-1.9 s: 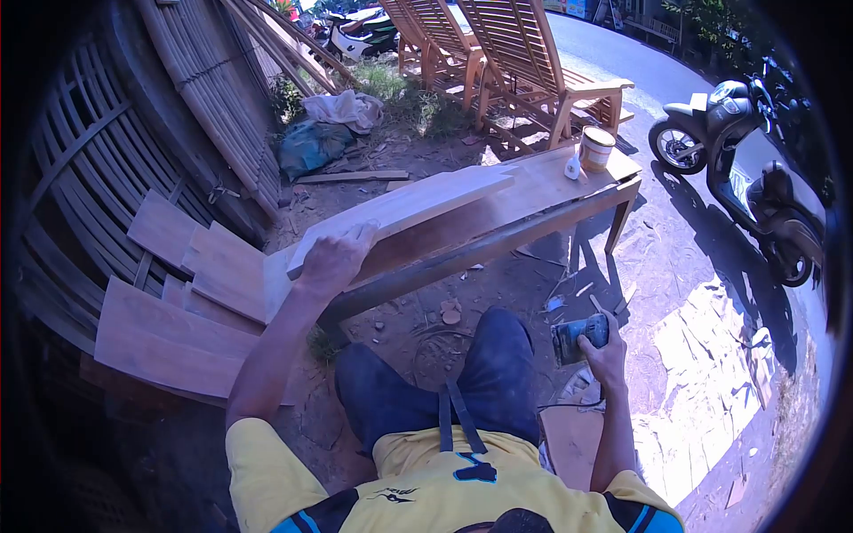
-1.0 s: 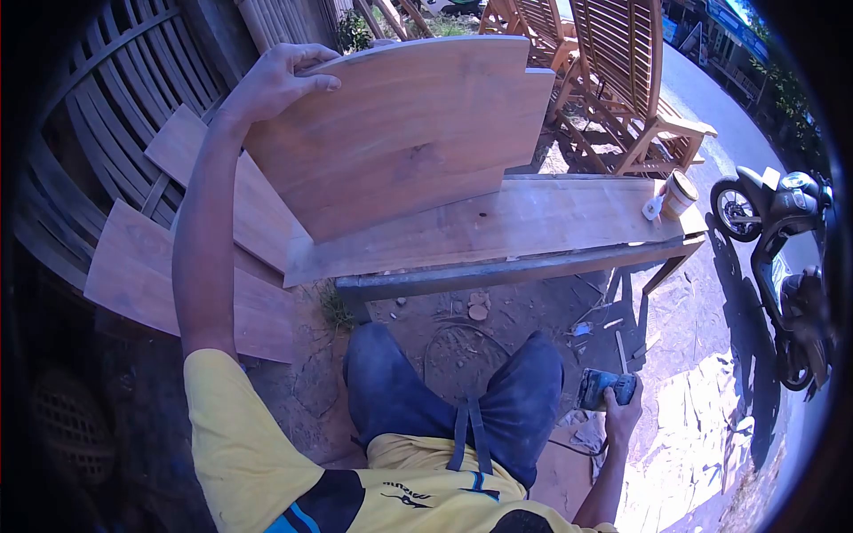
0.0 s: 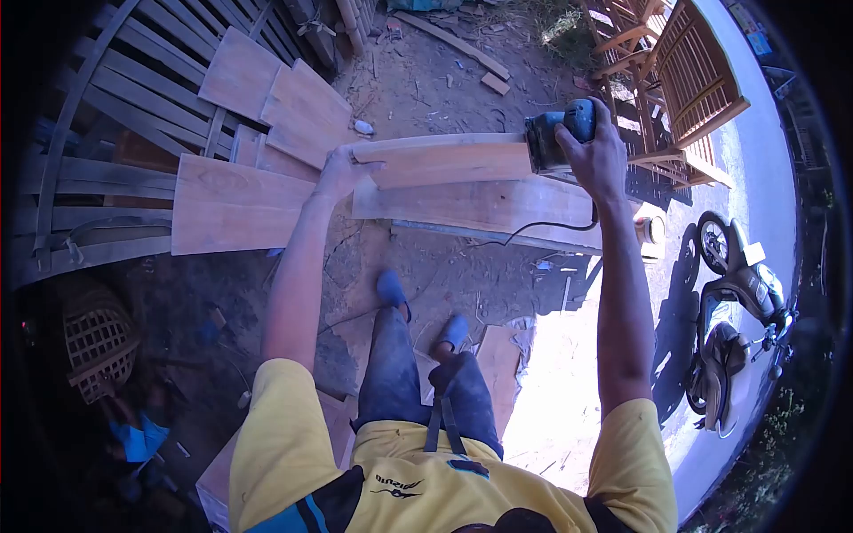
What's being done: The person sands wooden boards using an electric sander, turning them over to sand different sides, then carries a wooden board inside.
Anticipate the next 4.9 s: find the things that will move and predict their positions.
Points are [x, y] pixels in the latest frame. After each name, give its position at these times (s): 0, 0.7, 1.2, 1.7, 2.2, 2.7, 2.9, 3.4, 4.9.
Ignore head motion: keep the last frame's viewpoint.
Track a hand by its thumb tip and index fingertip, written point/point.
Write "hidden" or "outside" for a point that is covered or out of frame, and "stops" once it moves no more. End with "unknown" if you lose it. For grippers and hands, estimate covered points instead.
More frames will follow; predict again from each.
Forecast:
wide wooden board with notched corners: [446, 161] [440, 151] [452, 159] [478, 153] [542, 134] [570, 169] [563, 168] [518, 166] [524, 164]
blue electric palm sander: [560, 136] [441, 106] [507, 104] [631, 136] [617, 295] [648, 305] [678, 266] [639, 134] [443, 131]
left hand: [385, 167]/[380, 152] [385, 159]/[383, 148] [381, 163]/[380, 155] [378, 164]/[379, 154] [489, 128]/[474, 116] [614, 157]/[609, 139] [598, 158]/[593, 139] [454, 167]/[452, 148] [447, 165]/[441, 158]
right hand: [560, 129]/[593, 100] [438, 117]/[473, 69] [503, 119]/[533, 77] [624, 137]/[651, 120] [621, 288]/[641, 287] [652, 306]/[671, 301] [680, 269]/[704, 258] [637, 138]/[669, 97] [462, 158]/[473, 62]

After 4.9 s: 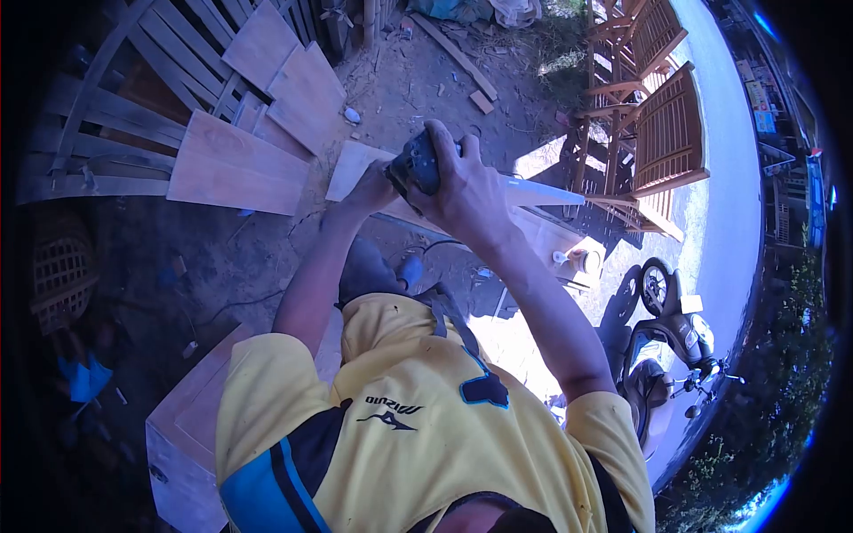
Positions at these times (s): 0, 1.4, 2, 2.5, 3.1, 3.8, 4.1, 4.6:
wide wooden board with notched corners: [473, 191] [485, 186] [483, 189] [495, 188] [499, 199] [486, 169] [475, 165] [472, 165]
blue electric palm sander: [416, 167] [487, 167] [588, 197] [519, 188] [533, 202] [492, 203] [538, 154] [545, 143]
left hand: [415, 179]/[412, 172] [422, 179]/[421, 163] [420, 177]/[419, 165] [420, 184]/[420, 169] [436, 191]/[447, 172] [448, 162]/[464, 139] [443, 154]/[455, 127] [442, 158]/[451, 130]
right hand: [424, 186]/[449, 124] [479, 184]/[521, 139] [584, 199]/[621, 181] [506, 210]/[549, 166] [503, 223]/[556, 184] [496, 202]/[499, 209] [529, 160]/[557, 171] [538, 147]/[563, 155]

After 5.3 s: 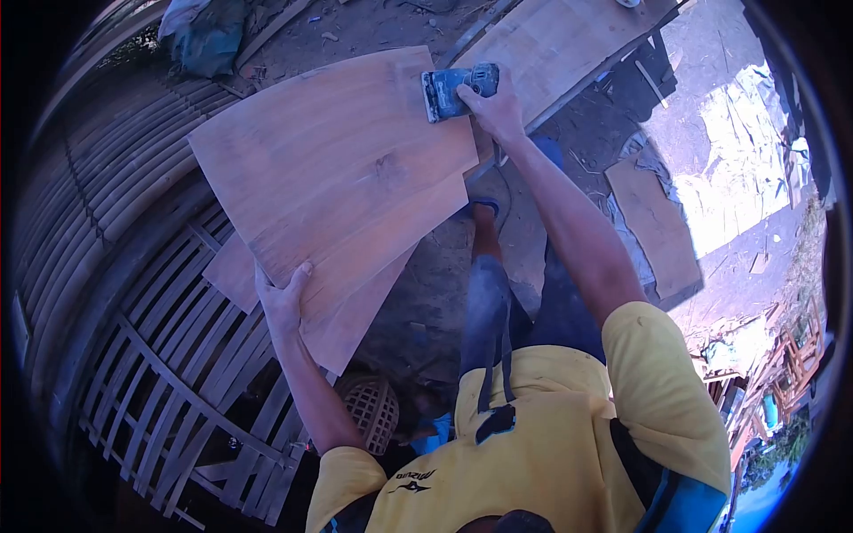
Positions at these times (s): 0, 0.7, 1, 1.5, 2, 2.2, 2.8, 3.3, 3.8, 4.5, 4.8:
wide wooden board with notched corners: [340, 173] [340, 182] [344, 182] [345, 184] [348, 185] [341, 191] [341, 189] [340, 192] [331, 191] [335, 205] [345, 197]
blue electric palm sander: [460, 91] [478, 157] [394, 245] [466, 208] [466, 209] [401, 260] [446, 197] [393, 229] [373, 154] [308, 93] [198, 154]
left hand: [307, 265]/[273, 236] [300, 258]/[275, 237] [287, 255]/[272, 237] [289, 257]/[272, 238] [286, 257]/[275, 240] [270, 260]/[272, 240] [243, 278]/[270, 241] [240, 284]/[266, 238] [315, 276]/[281, 242] [322, 283]/[289, 249] [322, 282]/[288, 249]
right hand: [458, 90]/[489, 68] [473, 166]/[500, 137] [407, 262]/[425, 210] [474, 214]/[498, 180] [465, 219]/[492, 187] [406, 280]/[427, 230] [442, 206]/[472, 172] [400, 243]/[419, 191] [374, 162]/[402, 108] [300, 96]/[335, 38] [210, 167]/[208, 86]

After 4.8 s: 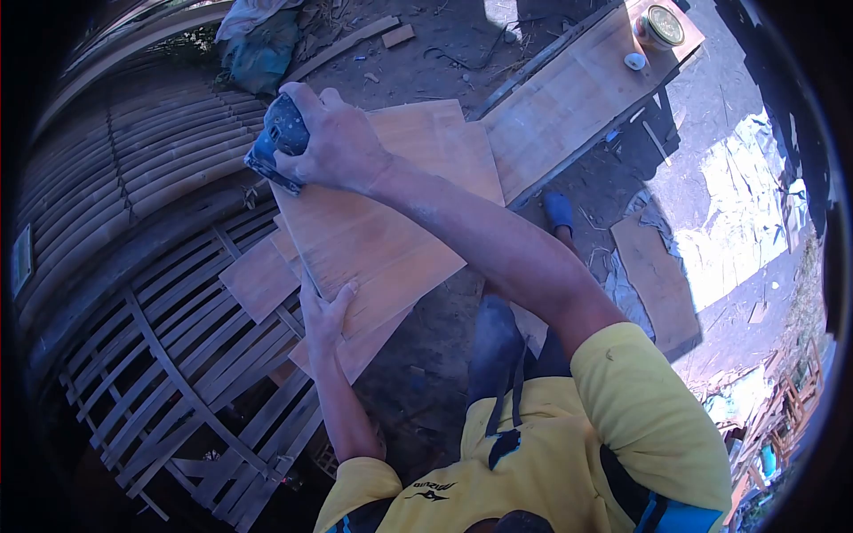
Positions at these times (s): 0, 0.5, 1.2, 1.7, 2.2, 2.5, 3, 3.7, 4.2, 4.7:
wide wooden board with notched corners: [386, 213] [382, 208] [379, 217] [384, 228] [424, 251] [410, 284] [412, 288] [396, 281] [390, 307] [398, 308]
blue electric palm sander: [279, 140] [451, 98] [435, 139] [653, 255] [667, 258] [577, 276] [317, 408] [485, 203] [413, 237] [427, 229]
left hand: [355, 284]/[327, 251] [353, 283]/[326, 251] [345, 277]/[318, 247] [321, 240]/[321, 233] [381, 325]/[369, 316] [365, 334]/[347, 316] [367, 328]/[352, 310] [355, 331]/[343, 324] [373, 340]/[359, 331] [372, 342]/[360, 336]
right hand: [287, 154]/[300, 86] [448, 93]/[477, 74] [436, 141]/[456, 96] [658, 256]/[681, 236] [673, 267]/[708, 226] [582, 291]/[632, 204] [331, 417]/[273, 349] [477, 205]/[471, 140] [408, 242]/[403, 161] [429, 234]/[424, 151]

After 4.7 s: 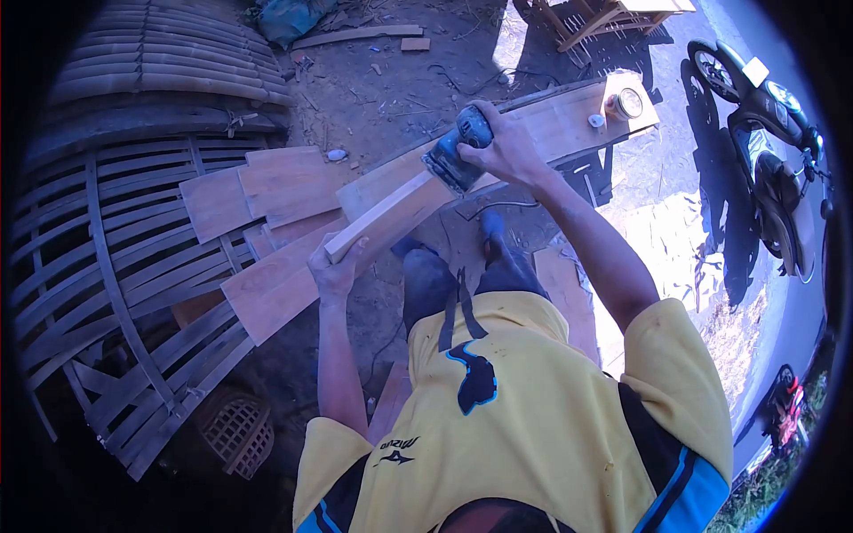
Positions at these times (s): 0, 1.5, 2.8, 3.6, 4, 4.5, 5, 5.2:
wide wooden board with notched corners: [397, 213] [372, 225] [412, 258] stops
blue electric palm sander: [457, 149] [553, 229] [355, 177] [402, 172] [409, 183] [422, 187] [441, 185] [427, 251]
left hand: [363, 238]/[352, 233] [313, 232]/[300, 234] [359, 299]/[363, 310] stops
right hand: [462, 149]/[473, 105] [551, 228]/[575, 209] [354, 193]/[357, 166] [397, 176]/[413, 151] [407, 187]/[421, 159] [421, 192]/[434, 163] [440, 190]/[452, 163] [430, 268]/[426, 228]

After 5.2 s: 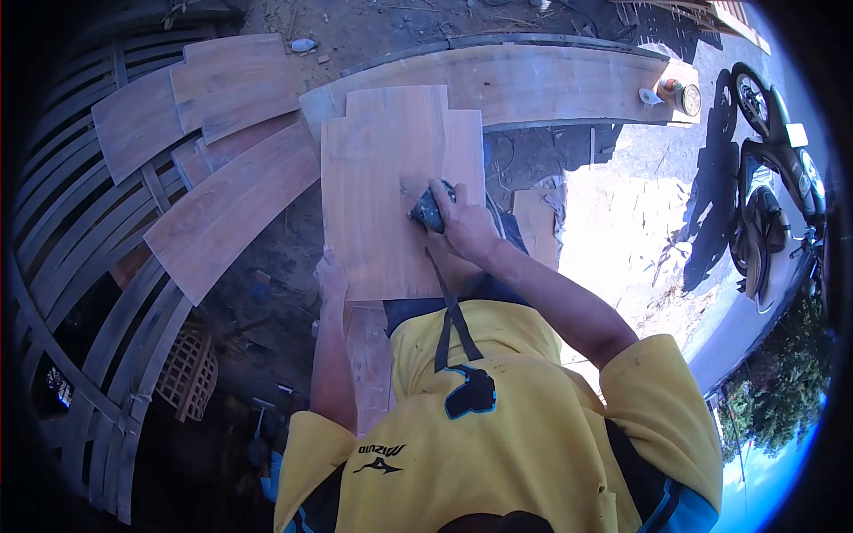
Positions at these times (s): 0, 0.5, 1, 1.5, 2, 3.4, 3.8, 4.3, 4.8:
wide wooden board with notched corners: [401, 196] [405, 197] [407, 198] [407, 196] [405, 200] [391, 207] [333, 224] [254, 371] [328, 342]
blue electric palm sander: [432, 207] [461, 129] [430, 156] [380, 224] [325, 162] [402, 114] [591, 161] [594, 203] [590, 213]
left hand: [327, 245]/[332, 253] [329, 246]/[335, 254] [332, 246]/[339, 257] [332, 248]/[342, 259] [337, 250]/[347, 262] [345, 188]/[348, 188] [310, 248]/[296, 235] [292, 396]/[276, 389] [335, 361]/[318, 354]
right hand: [432, 229]/[436, 175] [460, 144]/[476, 101] [435, 168]/[436, 122] [393, 237]/[366, 194] [338, 172]/[315, 132] [407, 117]/[401, 78] [588, 168]/[619, 141] [595, 213]/[618, 177] [591, 231]/[608, 197]

